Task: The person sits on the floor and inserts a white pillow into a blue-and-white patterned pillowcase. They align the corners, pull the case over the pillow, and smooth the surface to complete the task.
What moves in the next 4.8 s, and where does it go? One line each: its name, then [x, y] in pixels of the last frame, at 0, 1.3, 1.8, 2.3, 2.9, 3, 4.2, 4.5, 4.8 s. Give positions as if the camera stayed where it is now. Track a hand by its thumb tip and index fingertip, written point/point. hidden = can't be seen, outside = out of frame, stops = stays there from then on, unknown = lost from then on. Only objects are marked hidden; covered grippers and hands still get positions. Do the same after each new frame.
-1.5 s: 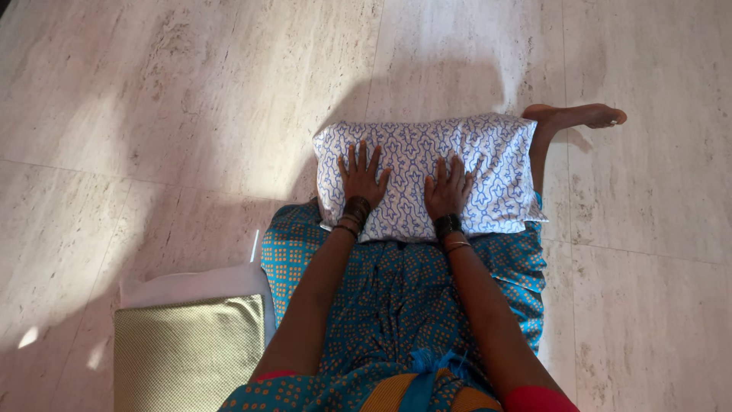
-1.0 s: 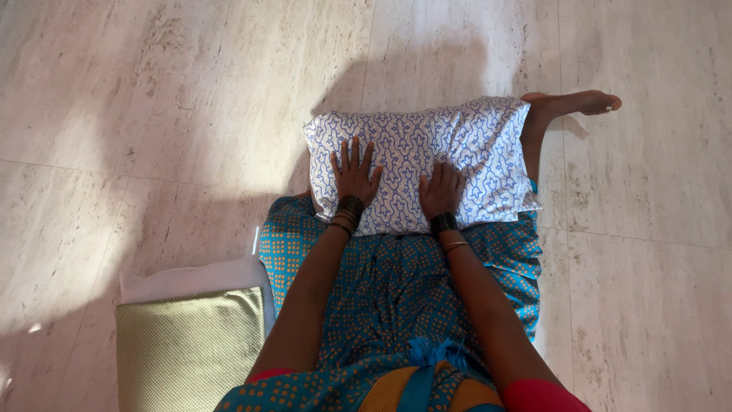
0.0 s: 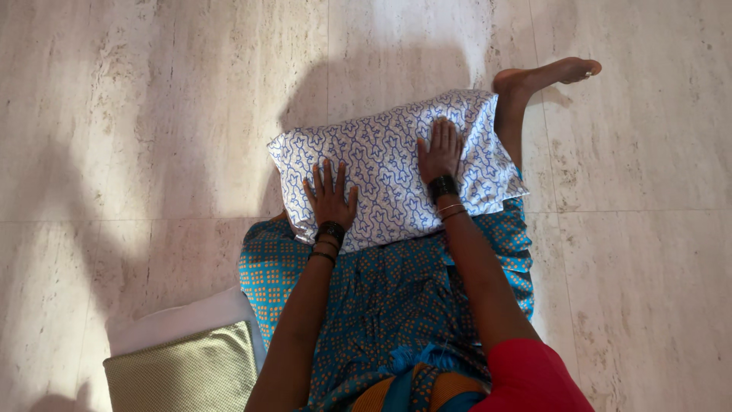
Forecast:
pillow in blue-and-white patterned pillowcase: [391, 172] [404, 176] [391, 113] [378, 124] [377, 127] [374, 130] [362, 164] [365, 174] [365, 187]
left hand: [354, 188]/[341, 164] [439, 117]/[420, 97] [439, 89]/[413, 79] [394, 184]/[395, 175] [376, 185]/[373, 185] [375, 198]/[374, 193] [380, 202]/[373, 195] [382, 234]/[376, 231] [382, 241]/[375, 241]
right hand: [417, 139]/[436, 119] [462, 208]/[464, 209] [465, 205]/[470, 196] [442, 216]/[442, 211] [414, 189]/[415, 181] [412, 199]/[414, 195] [418, 177]/[434, 172] [423, 209]/[429, 208] [455, 155]/[473, 150]

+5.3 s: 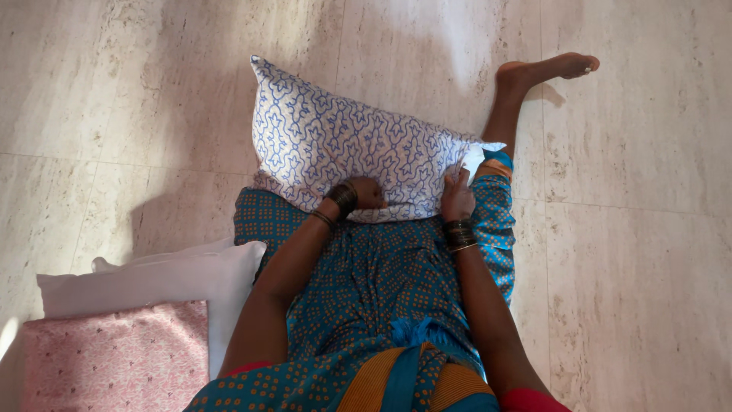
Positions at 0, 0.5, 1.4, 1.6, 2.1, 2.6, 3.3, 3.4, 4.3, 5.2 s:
pillow in blue-and-white patterned pillowcase: [357, 153] [361, 157] [357, 147] [351, 145] [342, 136] [323, 114] [311, 126] [305, 128] [401, 194] [403, 201]
left hand: [382, 203]/[374, 201] [445, 147]/[422, 129] [477, 110]/[450, 116] [463, 81]/[458, 87] [454, 108]/[452, 84] [408, 135]/[409, 111] [398, 206]/[382, 204] [382, 203]/[361, 209] [314, 244]/[304, 240] [414, 301]/[420, 286]
right hand: [447, 178]/[463, 172] [460, 189]/[467, 183] [459, 180]/[463, 163] [451, 174]/[472, 147] [437, 170]/[457, 133] [412, 189]/[406, 183] [421, 190]/[413, 187] [423, 185]/[413, 181] [461, 282]/[450, 280] [458, 297]/[454, 279]

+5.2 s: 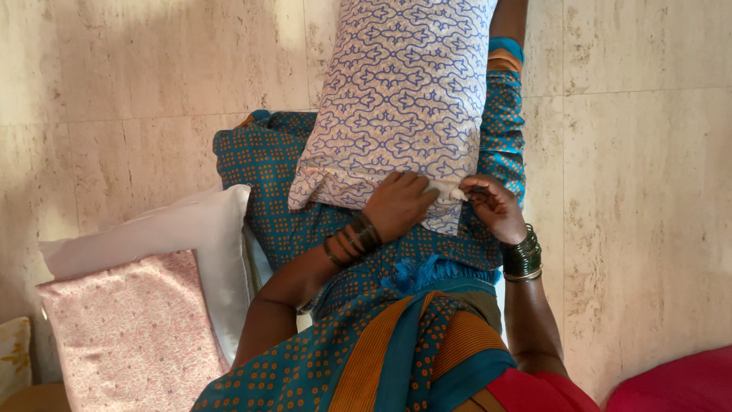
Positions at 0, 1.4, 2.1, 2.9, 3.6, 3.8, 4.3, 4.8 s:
pillow in blue-and-white patterned pillowcase: [403, 101] [422, 102] [424, 97] [421, 91] [423, 89] [417, 60] outside outside
left hand: [424, 212]/[429, 196] [378, 207]/[372, 203] [369, 177]/[357, 185] [373, 168]/[378, 180] [328, 67]/[334, 80] [353, 75]/[353, 85] [361, 132]/[357, 135] [353, 131]/[346, 135]
right hand: [473, 202]/[467, 184] [528, 167]/[524, 155] [510, 146]/[515, 135] [415, 147]/[441, 113] [428, 192]/[430, 155] [441, 145]/[436, 112] [356, 12]/outside outside

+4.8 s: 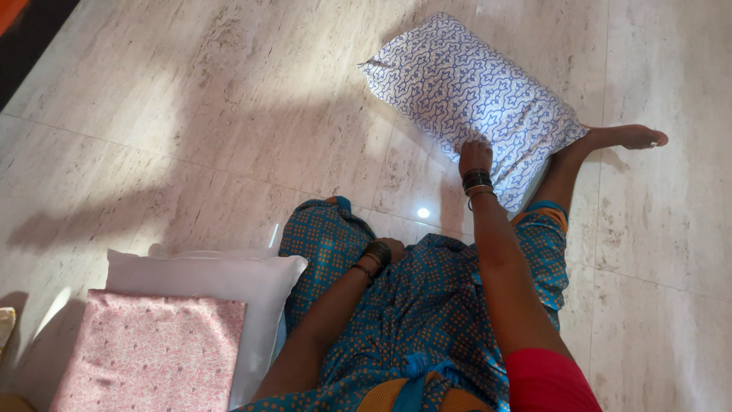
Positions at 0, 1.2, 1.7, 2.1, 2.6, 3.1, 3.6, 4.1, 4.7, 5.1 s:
pillow in blue-and-white patterned pillowcase: [475, 105] [409, 172] [403, 169] [400, 173] [404, 154] [408, 143] [412, 142] [410, 139] [453, 155] [449, 143]
left hand: [406, 254]/[398, 254] [395, 167]/[387, 142] [390, 169]/[385, 145] [392, 175]/[383, 150] [411, 183]/[390, 149] [414, 180]/[395, 148] [421, 174]/[398, 144] [354, 169]/[323, 146] [338, 159]/[343, 164] [327, 151]/[313, 142]
right hand: [463, 147]/[468, 142] [422, 187]/[425, 182] [401, 158]/[419, 136] [458, 172]/[487, 162] [469, 156]/[494, 145] [411, 151]/[430, 132] [468, 163]/[496, 157] [458, 161]/[478, 146] [404, 167]/[415, 147] [410, 173]/[420, 150]

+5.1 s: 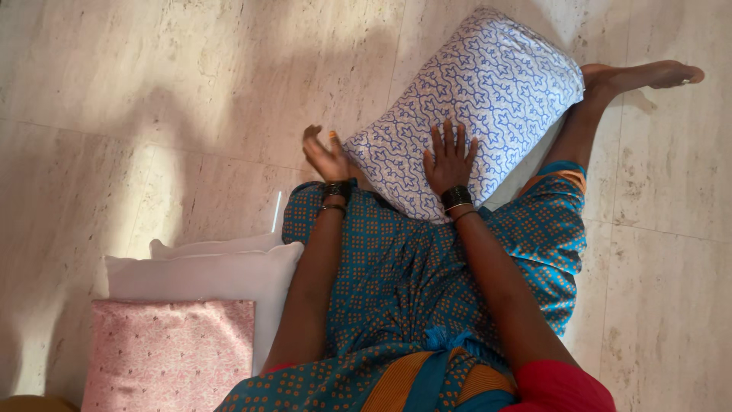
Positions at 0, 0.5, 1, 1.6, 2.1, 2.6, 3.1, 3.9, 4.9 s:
pillow in blue-and-white patterned pillowcase: [467, 117] [470, 114] [462, 120] [470, 119] [432, 52] [423, 120] [423, 119] [413, 115] [406, 99]
left hand: [337, 136]/[322, 128] [395, 156]/[386, 128] [391, 158]/[381, 134] [387, 149]/[375, 127] [347, 144]/[329, 132] [396, 133]/[388, 108] [388, 129]/[377, 103] [386, 126]/[368, 102] [374, 117]/[349, 95]
right hand: [426, 152]/[435, 127] [394, 153]/[404, 129] [458, 90]/[482, 67] [524, 111]/[547, 116] [424, 120]/[412, 115] [405, 188]/[399, 182] [391, 136]/[397, 106] [490, 113]/[515, 96] [529, 128]/[522, 132]

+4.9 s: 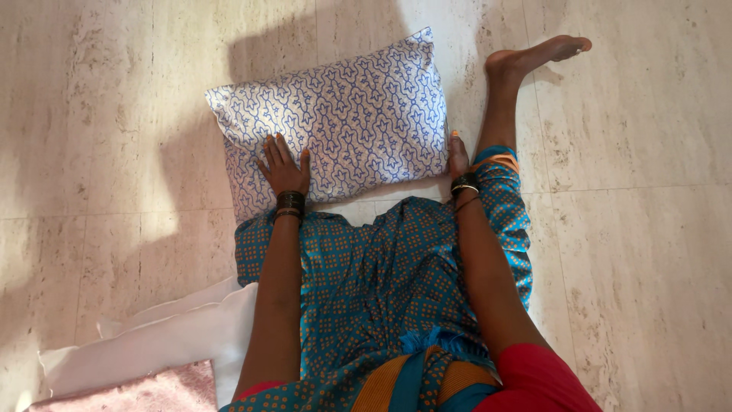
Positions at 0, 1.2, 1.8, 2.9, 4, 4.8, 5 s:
pillow in blue-and-white patterned pillowcase: [332, 128] [387, 177] [380, 175] [346, 167] [392, 120] [382, 150] [366, 140]
left hand: [306, 151]/[277, 136] [360, 169]/[349, 147] [362, 229]/[369, 225] [295, 176]/[289, 182] [341, 178]/[338, 180] [370, 220]/[361, 223] [334, 176]/[333, 191]
right hand: [450, 131]/[446, 135] [466, 143]/[476, 129] [376, 153]/[375, 129] [402, 118]/[408, 126] [454, 158]/[460, 160] [455, 160]/[460, 153] [427, 160]/[435, 145]

